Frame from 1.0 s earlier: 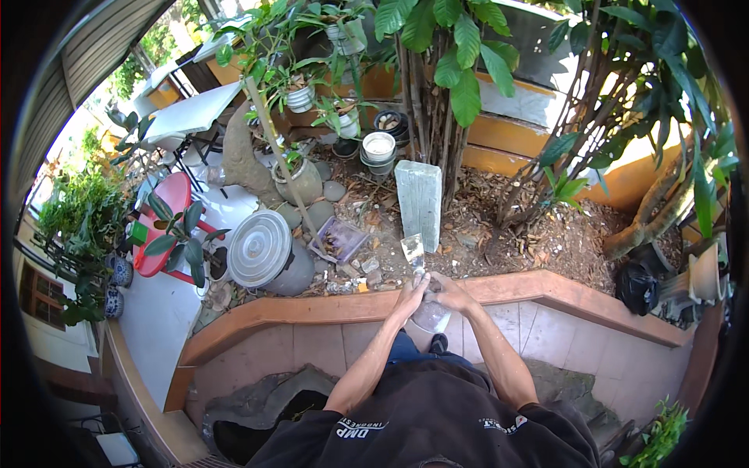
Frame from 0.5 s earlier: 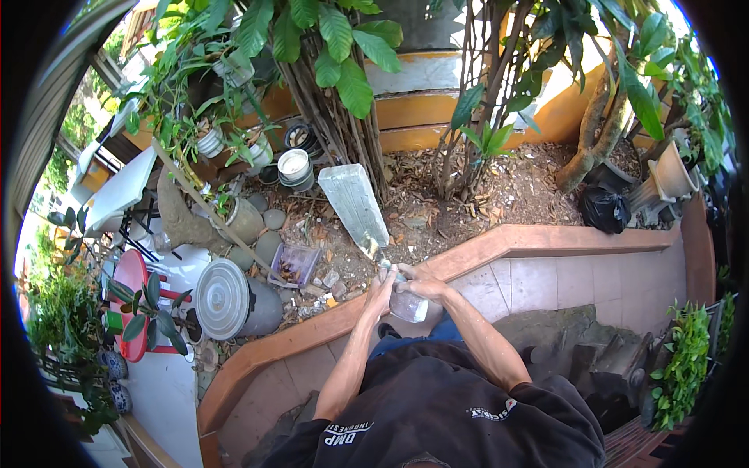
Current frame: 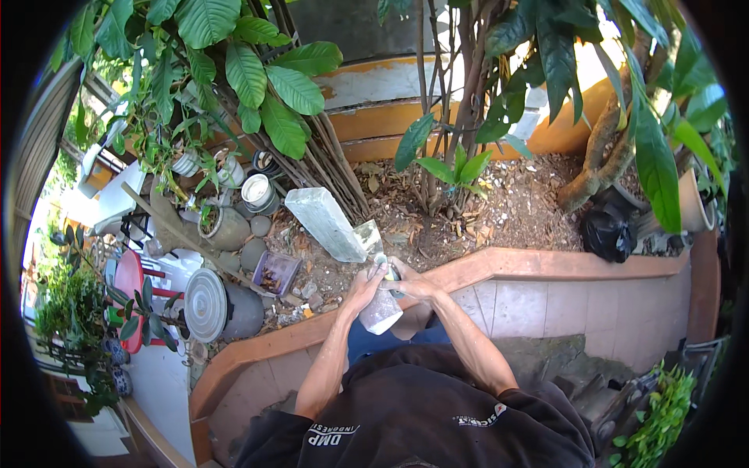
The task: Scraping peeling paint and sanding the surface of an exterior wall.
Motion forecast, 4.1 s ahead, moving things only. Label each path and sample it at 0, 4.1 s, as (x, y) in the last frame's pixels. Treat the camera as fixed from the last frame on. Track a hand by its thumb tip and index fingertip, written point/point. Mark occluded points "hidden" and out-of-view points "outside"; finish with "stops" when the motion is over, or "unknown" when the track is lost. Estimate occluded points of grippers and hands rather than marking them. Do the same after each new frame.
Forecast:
metal paint scraper: (374, 248) (381, 81)
right hand: (378, 284)/(376, 263) (391, 95)/(382, 81)

